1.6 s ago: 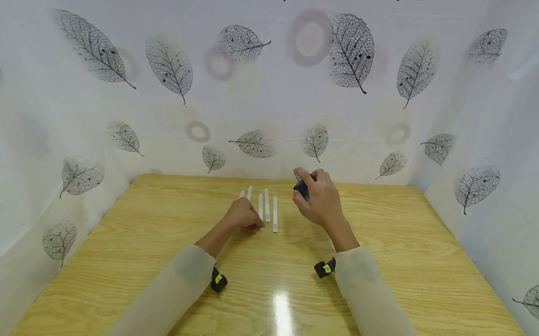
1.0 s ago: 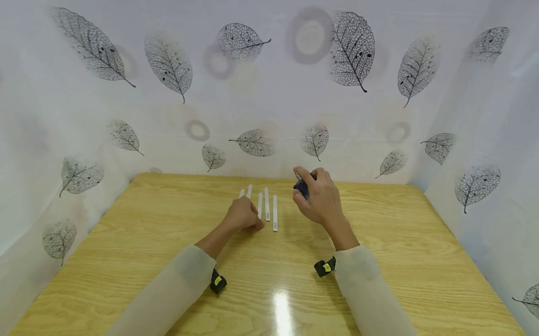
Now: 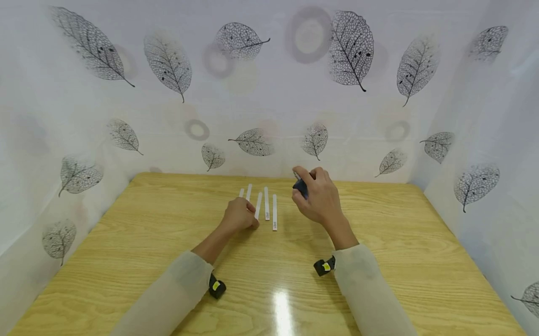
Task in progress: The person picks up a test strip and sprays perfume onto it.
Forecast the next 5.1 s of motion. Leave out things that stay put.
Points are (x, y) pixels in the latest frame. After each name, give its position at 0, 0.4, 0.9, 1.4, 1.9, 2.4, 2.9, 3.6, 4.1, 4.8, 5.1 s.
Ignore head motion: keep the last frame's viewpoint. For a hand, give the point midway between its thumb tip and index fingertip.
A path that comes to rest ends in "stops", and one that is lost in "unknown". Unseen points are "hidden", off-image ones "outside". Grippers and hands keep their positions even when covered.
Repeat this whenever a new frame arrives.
white paper test strip: (258, 209) (257, 209) (258, 209) (259, 209) (260, 208) (259, 203) (263, 197) (272, 197) (276, 198) stops
left hand: (257, 220) (257, 221) (256, 220) (256, 223) (255, 221) (255, 217) (259, 210) (267, 212) (270, 212) stops

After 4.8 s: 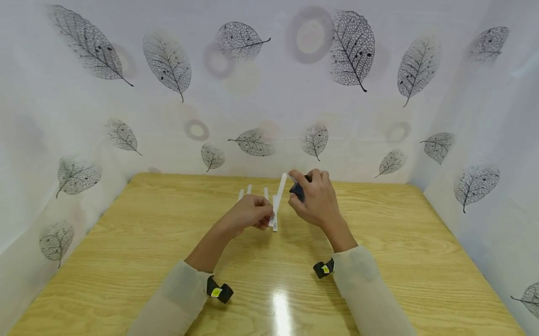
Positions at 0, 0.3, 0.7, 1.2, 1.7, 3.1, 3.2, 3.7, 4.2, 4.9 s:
white paper test strip: (278, 199) (279, 200) (279, 200) (279, 201) (277, 200) (277, 200) (278, 200) (277, 199) (274, 200) (259, 200)
left hand: (272, 214) (273, 215) (274, 215) (274, 215) (273, 214) (272, 214) (272, 214) (272, 214) (269, 214) (256, 211)

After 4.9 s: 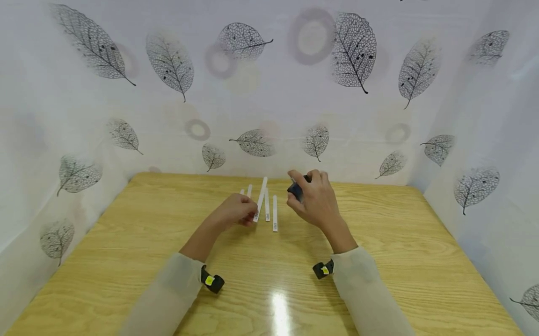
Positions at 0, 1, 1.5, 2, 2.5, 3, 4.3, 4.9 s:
white paper test strip: (267, 205) (267, 205) (267, 205) (267, 205) (267, 205) (267, 205) (278, 204) (275, 205)
left hand: (256, 211) (250, 219) (251, 220) (256, 220) (264, 220) (267, 219) stops

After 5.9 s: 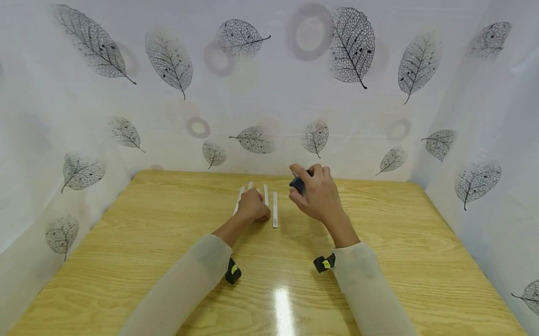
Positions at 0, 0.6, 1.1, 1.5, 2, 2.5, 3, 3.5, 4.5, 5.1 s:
white paper test strip: (266, 199) (269, 198) (269, 194) (270, 192) (274, 192) (274, 192) (276, 193) (279, 194) stops

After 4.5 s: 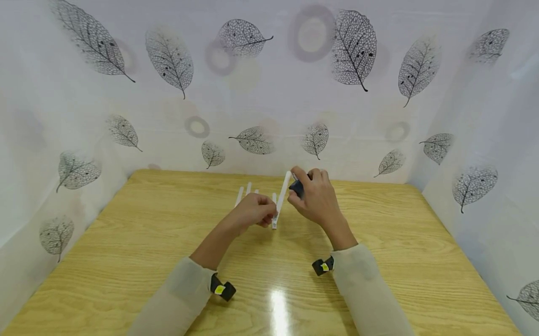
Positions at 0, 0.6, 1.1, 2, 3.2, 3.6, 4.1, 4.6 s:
white paper test strip: (281, 196) (282, 197) (281, 197) (281, 198) (276, 196) (272, 197) (267, 197) (266, 197)
left hand: (275, 213) (275, 213) (275, 213) (275, 213) (271, 211) (267, 210) (262, 212) (259, 211)

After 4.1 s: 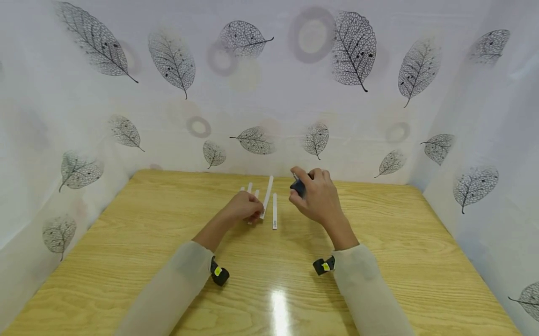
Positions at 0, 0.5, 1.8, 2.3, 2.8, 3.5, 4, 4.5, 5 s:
left hand: (262, 212) (260, 211) (261, 210) (263, 214) (270, 220) (275, 223) (278, 224) (277, 221) (275, 218)

